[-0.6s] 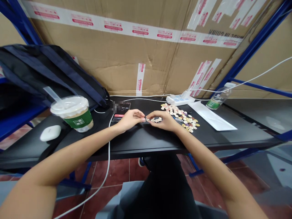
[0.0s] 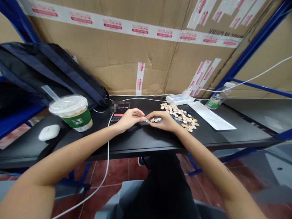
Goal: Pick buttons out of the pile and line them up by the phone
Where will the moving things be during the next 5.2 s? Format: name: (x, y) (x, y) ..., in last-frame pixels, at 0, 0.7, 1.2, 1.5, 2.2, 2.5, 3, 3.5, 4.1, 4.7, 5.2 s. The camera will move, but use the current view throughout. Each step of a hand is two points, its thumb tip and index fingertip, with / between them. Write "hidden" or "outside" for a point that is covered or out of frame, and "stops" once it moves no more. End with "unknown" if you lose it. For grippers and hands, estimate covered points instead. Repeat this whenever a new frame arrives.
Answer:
blue-handled tweezers: (178, 121) (163, 113) (151, 113) (149, 119) (152, 112) (160, 113) (151, 119) (149, 121) (152, 114) (158, 117) (151, 122)
pale patterned button: (146, 120) (143, 121) (143, 121) (143, 120) (140, 113) hidden hidden hidden hidden hidden hidden
cream round button: hidden hidden hidden hidden (152, 117) (152, 117) (146, 121) (143, 122) (146, 117) stops
cream round button: hidden hidden hidden hidden (152, 121) (152, 121) (152, 121) (152, 121) (152, 121) (152, 121) (147, 124)
left hand: (146, 120)/(144, 116) (144, 120)/(145, 120) (144, 121)/(145, 120) (144, 121)/(145, 120) (139, 115)/(142, 115) (143, 120)/(146, 120) (146, 123)/(145, 122) (144, 124)/(142, 124) (140, 117)/(141, 119) (143, 121)/(143, 122) (147, 125)/(146, 125)
right hand: (150, 123)/(146, 120) (166, 115)/(166, 114) (155, 114)/(152, 114) (152, 118)/(149, 118) (156, 112)/(154, 113) (161, 114)/(160, 115) (154, 119)/(152, 119) (151, 119)/(150, 121) (156, 114)/(155, 115) (160, 118)/(159, 118) (154, 121)/(152, 122)

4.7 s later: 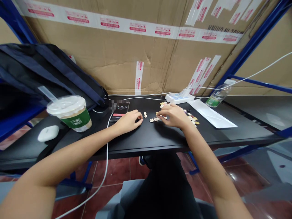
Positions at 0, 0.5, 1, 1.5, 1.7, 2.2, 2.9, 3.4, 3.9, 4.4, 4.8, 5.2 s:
blue-handled tweezers: (157, 116) (150, 121) (151, 119) (162, 116) (162, 117) (150, 122) (152, 118) (165, 114) (157, 120) (150, 123) (153, 121) (156, 116)
cream round button: (151, 120) (145, 123) (147, 117) stops
cream round button: (156, 119) (156, 119) (156, 119) (156, 119) (156, 119) (145, 124) (148, 119) stops
cream round button: hidden hidden hidden hidden hidden hidden hidden (160, 118) (152, 121) (146, 125) (149, 122) (149, 122)
left hand: (142, 120)/(142, 121) (147, 124)/(145, 124) (143, 121)/(143, 122) (141, 119)/(142, 119) (142, 120)/(142, 120) (147, 125)/(144, 124) (141, 123)/(142, 123) (140, 120)/(142, 121) (146, 123)/(145, 122) (146, 125)/(145, 125) (143, 125)/(143, 125) (141, 122)/(144, 121)
right hand: (160, 116)/(158, 117) (153, 120)/(151, 121) (154, 118)/(152, 119) (163, 115)/(163, 116) (163, 116)/(163, 116) (151, 121)/(152, 121) (153, 118)/(154, 119) (166, 114)/(169, 115) (158, 119)/(159, 120) (152, 122)/(152, 122) (154, 121)/(156, 121) (158, 116)/(159, 116)

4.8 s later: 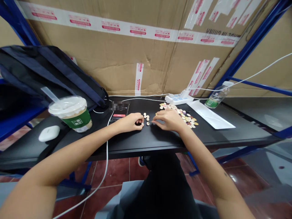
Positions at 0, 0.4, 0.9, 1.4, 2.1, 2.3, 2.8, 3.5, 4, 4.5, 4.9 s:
blue-handled tweezers: (153, 122) (156, 116) (164, 114) (162, 117) (152, 123) (153, 120) (162, 114) (169, 118) (153, 125) stops
cream round button: hidden hidden (160, 116) (156, 119) (147, 125) (147, 122) (147, 122) (148, 120) hidden hidden hidden
white patterned button: (164, 118) (164, 118) (164, 118) (164, 118) (164, 118) (164, 118) (164, 118) (164, 118) (149, 126) stops
left hand: (143, 125)/(143, 125) (141, 123)/(144, 121) (146, 127)/(150, 126) (146, 125)/(149, 121) (144, 126)/(145, 126) (143, 124)/(143, 124) (142, 123)/(144, 124) (146, 126)/(150, 123) (149, 130)/(152, 128) (148, 130)/(147, 128) (148, 130)/(147, 128)
right hand: (154, 121)/(155, 121) (158, 116)/(158, 117) (166, 114)/(167, 114) (162, 117)/(162, 117) (153, 122)/(153, 123) (155, 119)/(155, 120) (164, 113)/(165, 114) (169, 118)/(170, 118) (155, 125)/(154, 126) stops

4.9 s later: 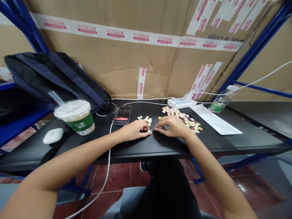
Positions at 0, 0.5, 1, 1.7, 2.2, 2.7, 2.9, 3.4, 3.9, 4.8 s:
blue-handled tweezers: (155, 129) (155, 126) (165, 117) (158, 125) (155, 130) (157, 129) (155, 130) (155, 129) (156, 128) (171, 118)
yellow button: (160, 118) (160, 118) (160, 118) (154, 126) (151, 132) (150, 133) (150, 132) (150, 131) (151, 130) (150, 126)
left hand: (151, 134)/(149, 133) (147, 129)/(146, 129) (147, 128)/(150, 128) (151, 133)/(152, 128) (153, 135)/(152, 134) (151, 135)/(153, 133) (152, 135)/(151, 133) (151, 133)/(150, 133) (145, 131)/(147, 131) (149, 131)/(152, 128)
right hand: (156, 129)/(155, 130) (156, 127)/(156, 127) (168, 116)/(167, 117) (161, 125)/(160, 126) (157, 129)/(156, 130) (160, 129)/(159, 130) (159, 129)/(158, 130) (158, 129)/(156, 130) (158, 127)/(157, 128) (172, 118)/(171, 118)

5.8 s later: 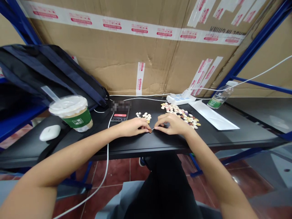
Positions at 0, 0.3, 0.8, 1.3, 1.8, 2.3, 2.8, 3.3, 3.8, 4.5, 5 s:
blue-handled tweezers: (155, 128) (155, 118) (160, 115) (174, 119) stops
reddish-brown button: (150, 131) (150, 130) (150, 130) (151, 127) (149, 125) (152, 121) (148, 123) (148, 125) (149, 124) hidden hidden
left hand: (148, 131)/(151, 133) (145, 130)/(147, 130) (145, 130)/(146, 129) (147, 129)/(147, 127) (150, 128)/(148, 126) (146, 121)/(146, 122) (147, 128)/(147, 128) (148, 126)/(147, 125) (150, 125)/(149, 123) (146, 118)/(146, 118) (149, 123)/(149, 121)
right hand: (157, 128)/(155, 130) (160, 119)/(157, 120) (160, 118)/(160, 117) (152, 130)/(149, 128) (151, 129)/(148, 127) (155, 124)/(153, 123) (153, 125)/(148, 123) (152, 128)/(149, 128) (152, 128)/(149, 127) (153, 123)/(153, 122) (152, 126)/(150, 125)

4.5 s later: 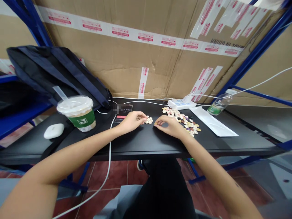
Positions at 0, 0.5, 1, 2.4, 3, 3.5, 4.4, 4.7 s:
beige round button: hidden hidden hidden hidden hidden hidden (158, 121) (149, 128)
left hand: (148, 121)/(148, 121) (151, 126)/(151, 124) (152, 127)/(150, 124) (150, 131)/(149, 128) (151, 129)/(150, 125) (152, 130)/(150, 125) (147, 126)/(150, 125) (144, 124)/(146, 124)
right hand: (155, 126)/(155, 125) (155, 129)/(152, 128) (154, 129)/(152, 129) (154, 130)/(149, 129) (153, 130)/(149, 128) (153, 132)/(150, 130) (158, 125)/(156, 122) (152, 132)/(148, 129)

